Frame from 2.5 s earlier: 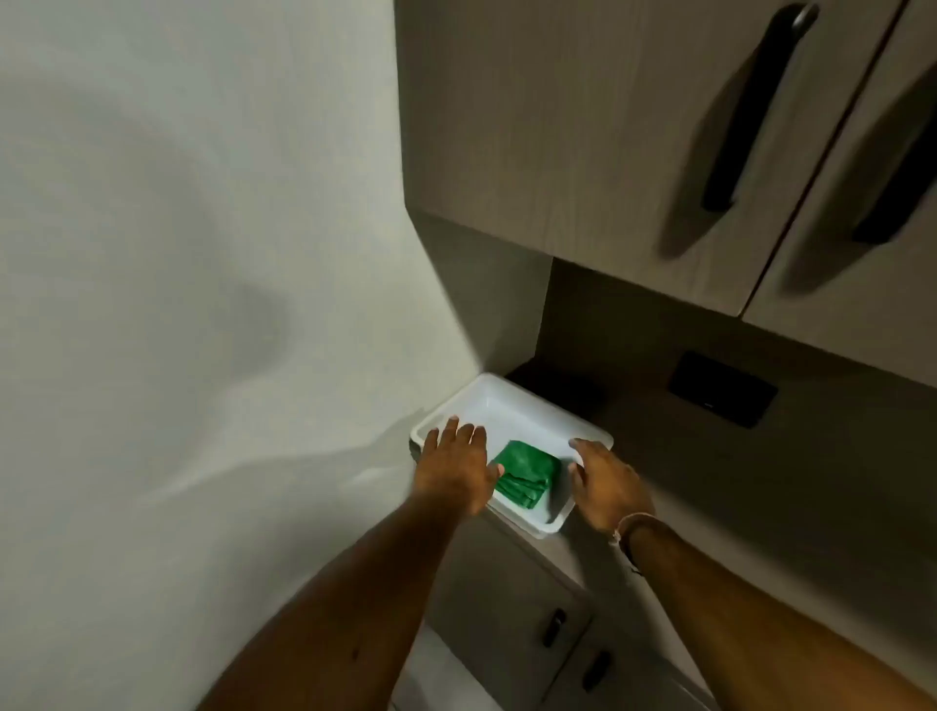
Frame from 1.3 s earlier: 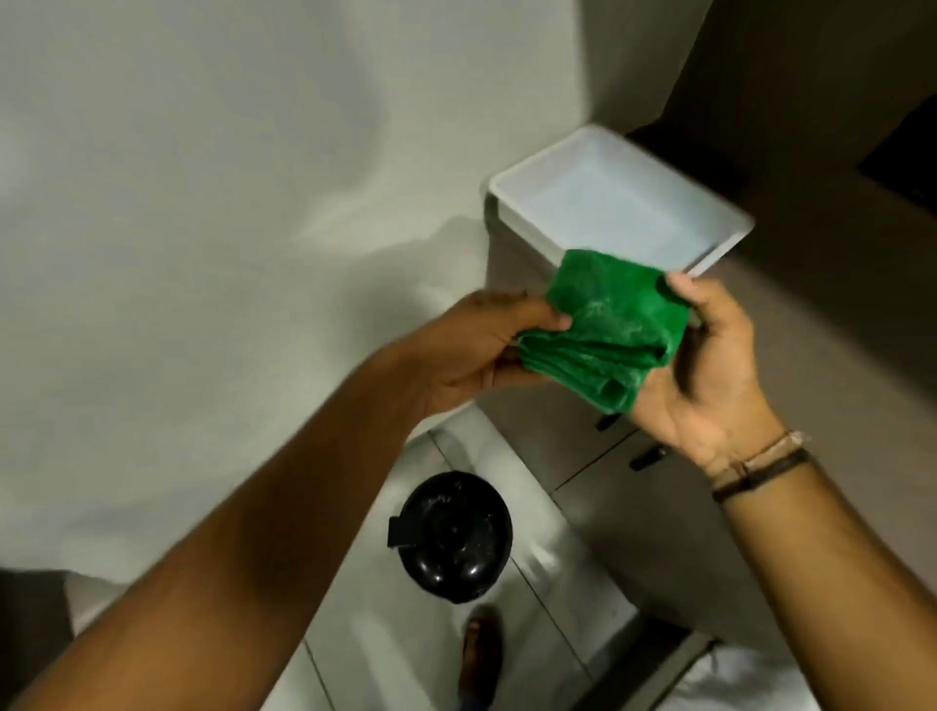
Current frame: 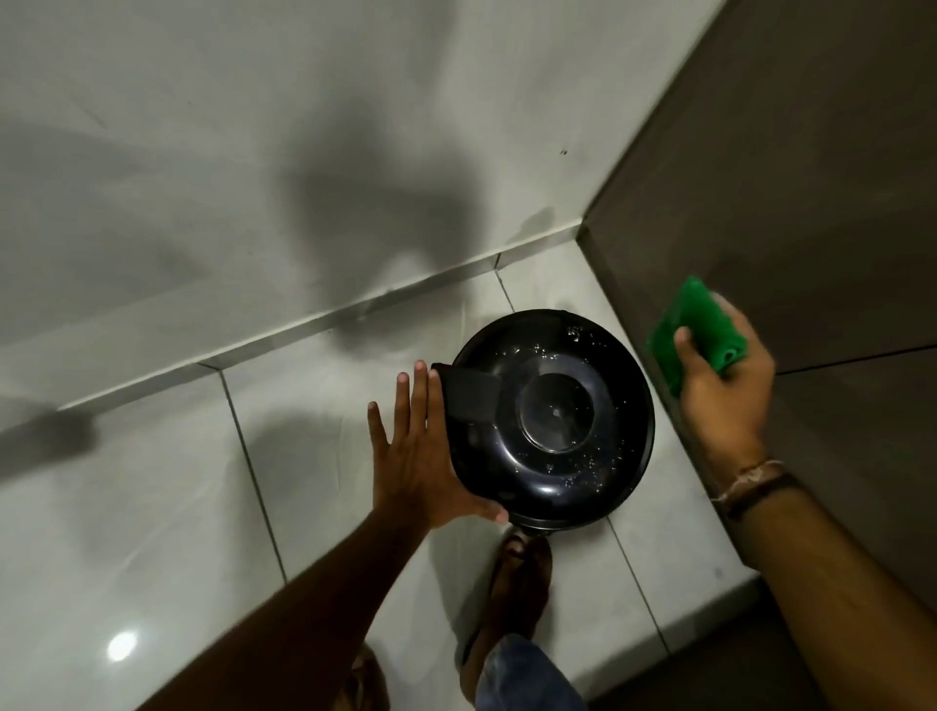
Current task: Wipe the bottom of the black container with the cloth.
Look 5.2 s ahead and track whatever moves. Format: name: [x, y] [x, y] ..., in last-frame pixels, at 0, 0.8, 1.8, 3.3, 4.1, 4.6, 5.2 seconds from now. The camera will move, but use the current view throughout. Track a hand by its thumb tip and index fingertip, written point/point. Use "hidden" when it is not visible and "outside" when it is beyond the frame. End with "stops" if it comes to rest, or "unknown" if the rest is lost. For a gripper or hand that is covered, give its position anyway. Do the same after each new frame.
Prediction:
green cloth: [694, 331] [516, 334] [614, 354] [604, 388] [518, 491] [580, 520] [601, 344]
left hand: [514, 517]/[431, 374] [517, 510]/[423, 380] [528, 511]/[456, 360] [534, 516]/[461, 364] [502, 467]/[463, 365] [532, 516]/[461, 366] [533, 514]/[459, 366]
right hand: [677, 336]/[696, 301] [481, 353]/[495, 311] [589, 352]/[609, 321] [582, 398]/[602, 351] [479, 517]/[507, 455] [554, 546]/[570, 493] [587, 344]/[593, 314]

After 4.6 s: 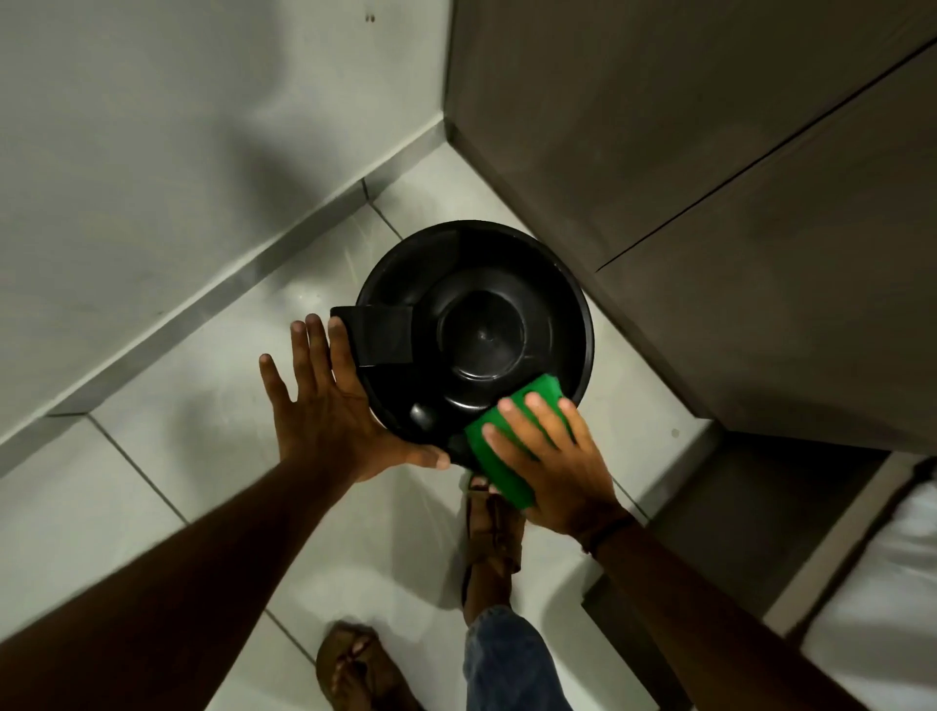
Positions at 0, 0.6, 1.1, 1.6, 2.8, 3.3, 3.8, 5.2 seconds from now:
green cloth: [517, 435] [480, 240] [406, 272] [579, 289] [505, 399] [514, 403] [517, 280] [360, 230]
left hand: [452, 453]/[329, 317] [451, 450]/[327, 318] [447, 449]/[325, 310] [451, 451]/[337, 304] [452, 456]/[340, 308] [458, 451]/[336, 314] [459, 452]/[338, 316] [408, 406]/[340, 332]
right hand: [498, 471]/[491, 414] [459, 246]/[461, 209] [391, 289]/[379, 256] [561, 279]/[563, 259] [453, 420]/[479, 357] [465, 422]/[491, 362] [495, 292]/[516, 243] [408, 208]/[394, 198]

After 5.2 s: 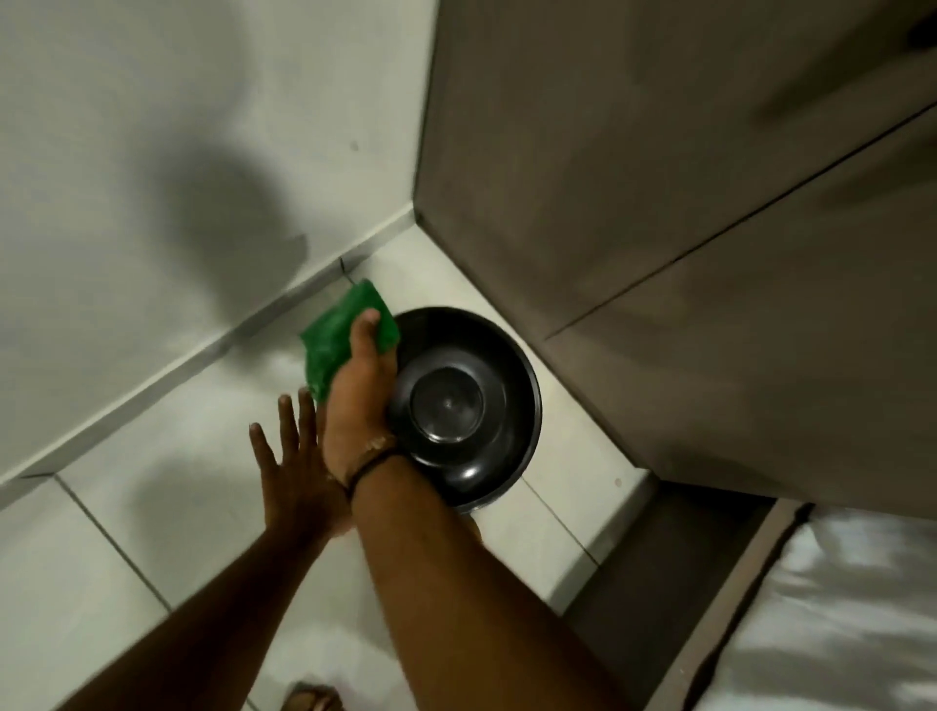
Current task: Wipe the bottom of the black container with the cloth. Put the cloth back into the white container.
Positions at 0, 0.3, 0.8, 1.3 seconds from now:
green cloth: [346, 336] [496, 350] hidden hidden
left hand: [378, 470]/[320, 404] [400, 406]/[315, 389] unknown
right hand: [385, 322]/[373, 308] [563, 279]/[474, 279] unknown

